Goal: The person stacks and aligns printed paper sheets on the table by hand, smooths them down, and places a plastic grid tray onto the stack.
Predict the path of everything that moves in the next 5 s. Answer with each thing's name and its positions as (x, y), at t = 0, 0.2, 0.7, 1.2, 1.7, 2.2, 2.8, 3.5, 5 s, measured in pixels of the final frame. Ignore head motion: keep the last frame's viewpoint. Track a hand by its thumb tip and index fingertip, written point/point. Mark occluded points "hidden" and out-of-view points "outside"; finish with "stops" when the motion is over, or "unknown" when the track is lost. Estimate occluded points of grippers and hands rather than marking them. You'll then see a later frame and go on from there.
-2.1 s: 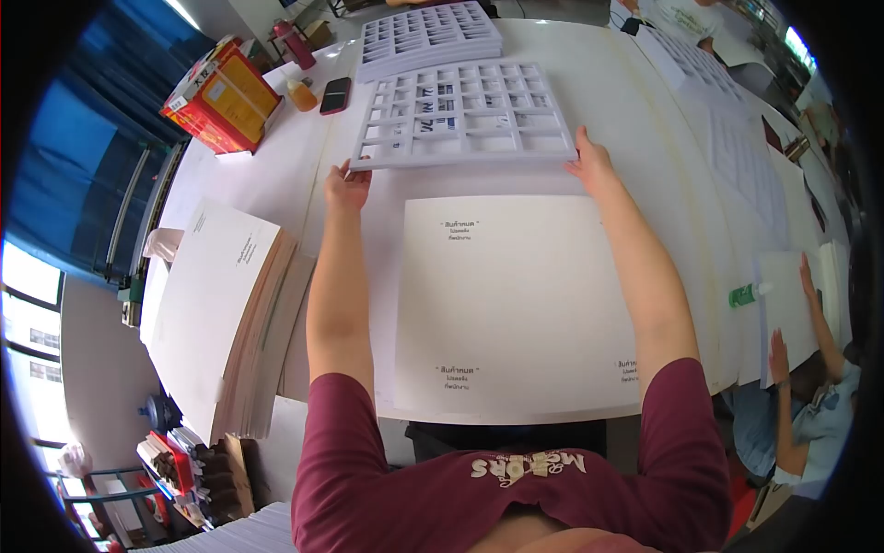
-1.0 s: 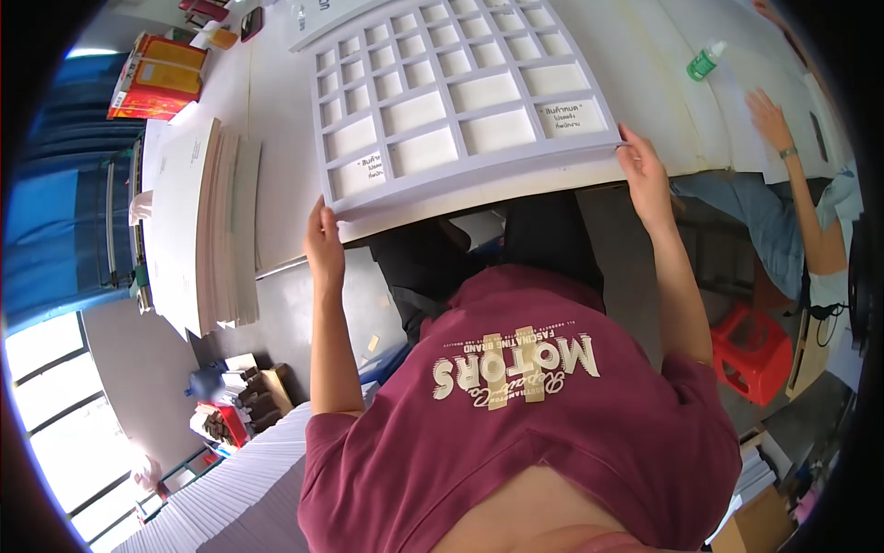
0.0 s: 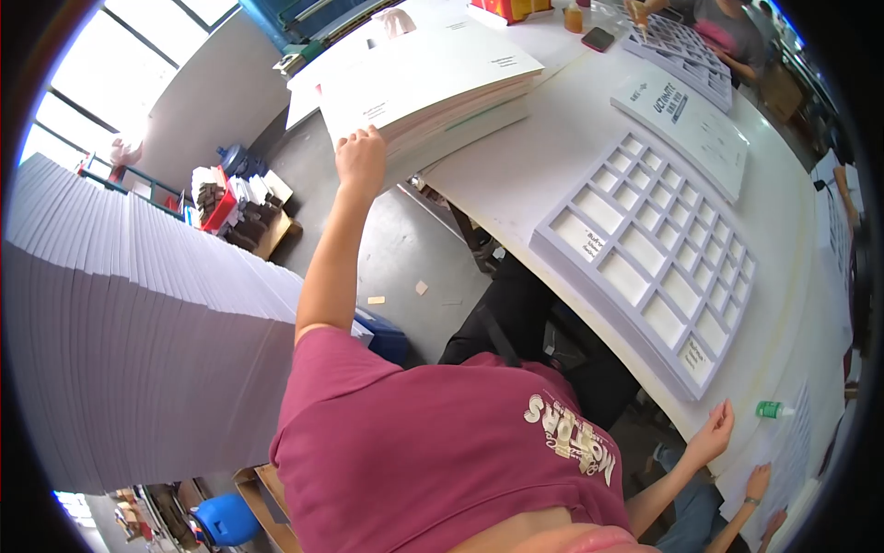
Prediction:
white sheet with black corner text: (414, 66) (417, 62) (394, 54) (395, 88) (400, 77) (675, 176) (661, 239) (659, 241) (651, 258)
left hand: (373, 149)/(368, 127) (372, 136)/(368, 127) (353, 95)/(359, 93) (405, 156)/(393, 156) (340, 149)/(353, 147) (542, 166)/(545, 155) (596, 186)/(603, 183) (601, 187)/(606, 184) (595, 189)/(595, 190)
right hand: (721, 406)/(728, 400) (718, 400)/(723, 394) (720, 401)/(723, 395) (728, 400)/(733, 390) (728, 382)/(732, 378) (766, 373)/(762, 354) (713, 393)/(719, 384) (709, 390)/(717, 383) (666, 383)/(682, 366)

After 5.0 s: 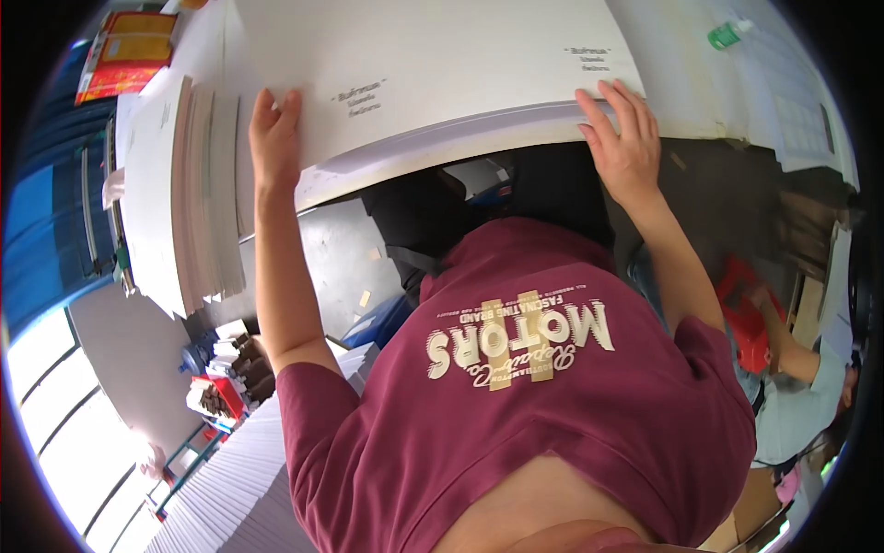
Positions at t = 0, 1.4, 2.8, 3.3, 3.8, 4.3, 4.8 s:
white sheet with black corner text: (442, 41) (441, 51) (465, 21) (462, 22) (462, 24) (455, 26) (451, 27)
left hand: (295, 92)/(298, 90) (314, 101)/(291, 81) (317, 106)/(300, 81) stops
right hand: (588, 125)/(581, 95) (488, 151)/(470, 109) (628, 43)/(632, 43) (605, 17)/(608, 17) outside outside outside

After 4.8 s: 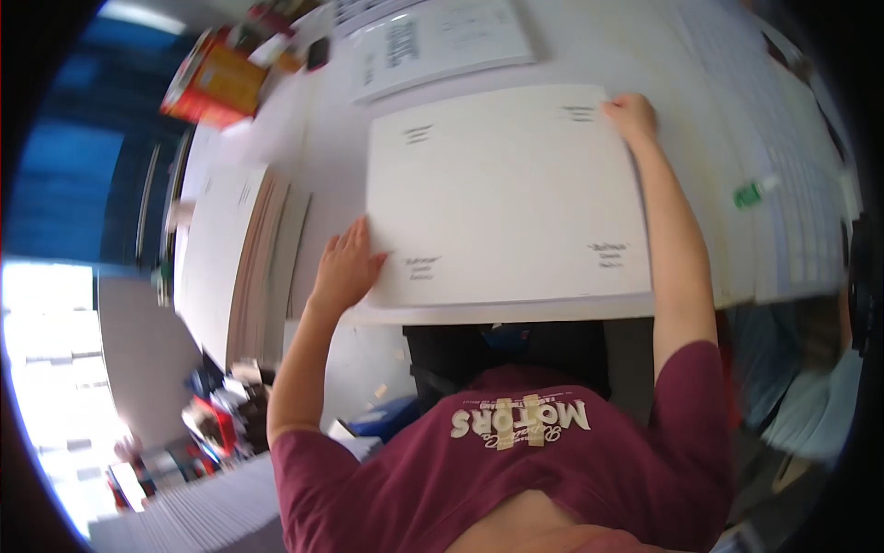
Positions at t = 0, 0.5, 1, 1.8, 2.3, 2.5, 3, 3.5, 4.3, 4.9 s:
left hand: (383, 254)/(364, 217) (385, 212)/(380, 186) (473, 124)/(460, 102) (414, 331)/(376, 306) (379, 299)/(375, 280) (382, 305)/(370, 282) (359, 296)/(368, 275) (354, 268)/(337, 258) (380, 268)/(351, 253) (307, 249)/(299, 238)
right hand: (603, 106)/(614, 110) (609, 103)/(609, 92) (530, 119)/(532, 92) (455, 361)/(440, 307) (643, 265)/(649, 248) (637, 265)/(646, 251) (659, 249)/(652, 244) (657, 219)/(677, 199) (663, 222)/(682, 207) (668, 204)/(679, 198)

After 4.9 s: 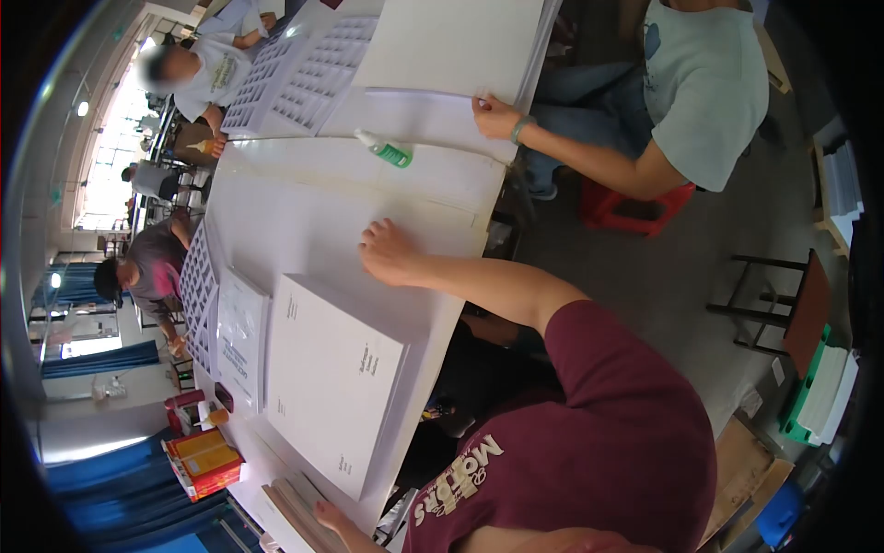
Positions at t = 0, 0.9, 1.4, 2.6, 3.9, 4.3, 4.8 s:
white sheet with faint red print: (453, 41) (460, 49) (458, 53) (456, 51) (438, 29) (432, 29) (427, 47)
left hand: (322, 500)/(315, 499) (491, 95)/(503, 88) (496, 99)/(509, 100) (499, 98)/(506, 100) (497, 101)/(499, 72) (465, 176)/(433, 158) (477, 202)/(450, 186)
right hand: (367, 269)/(370, 250) (358, 227)/(362, 226) (355, 226)/(359, 225) (358, 228)/(361, 225) (357, 224)/(355, 223) (516, 22)/(519, 18) (533, 50)/(535, 53)

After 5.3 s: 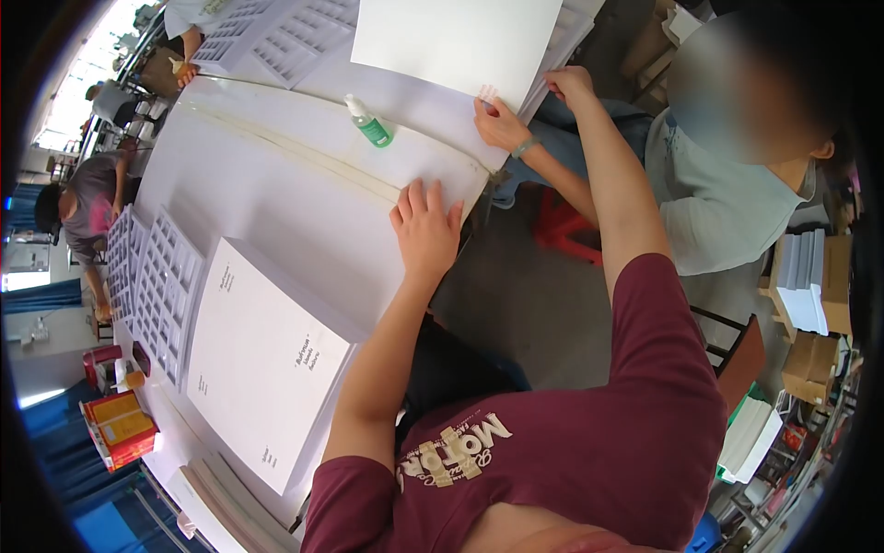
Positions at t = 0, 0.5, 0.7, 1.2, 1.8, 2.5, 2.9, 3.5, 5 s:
white sheet with faint red print: (459, 35) (459, 35) (473, 37) (480, 42) (494, 49) (492, 48) (496, 49) (494, 45) (526, 30)
left hand: (458, 203)/(435, 182) (459, 205)/(437, 182) (461, 205)/(439, 182) (494, 153)/(482, 126) (531, 133)/(521, 109) (531, 128)/(520, 114) (525, 132)/(518, 111) (529, 130)/(521, 111) (547, 113)/(531, 93)
right hand: (543, 75)/(546, 76) (539, 73)/(540, 75) (527, 76)/(534, 81) (519, 89)/(528, 94) (518, 89)/(524, 95) (518, 89)/(526, 93) (520, 88)/(527, 93) (519, 88)/(527, 93) (433, 346)/(433, 338)

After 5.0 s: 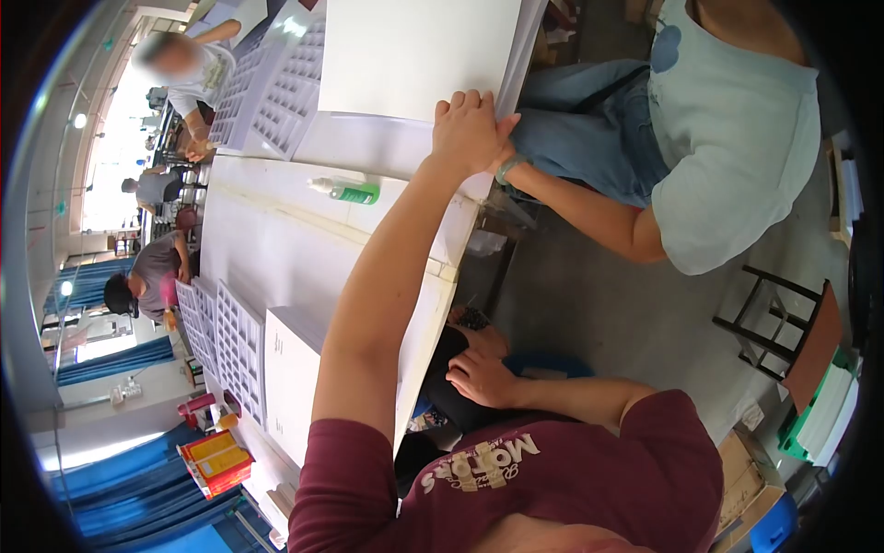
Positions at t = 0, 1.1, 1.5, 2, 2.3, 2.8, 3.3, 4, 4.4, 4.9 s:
left hand: (511, 119)/(490, 101) (525, 115)/(496, 89) (526, 112)/(502, 88) (528, 111)/(502, 87) (527, 105)/(503, 82) (527, 101)/(501, 79) (520, 100)/(498, 81) (438, 237)/(411, 213) (427, 282)/(398, 264) (420, 284)/(395, 270)
right hand: (456, 384)/(454, 378) (457, 384)/(455, 378) (458, 384)/(453, 377) (457, 383)/(455, 376) (457, 383)/(454, 376) (457, 384)/(454, 375) (456, 384)/(455, 377) (455, 384)/(451, 380) (466, 387)/(461, 381) (403, 141)/(399, 129)

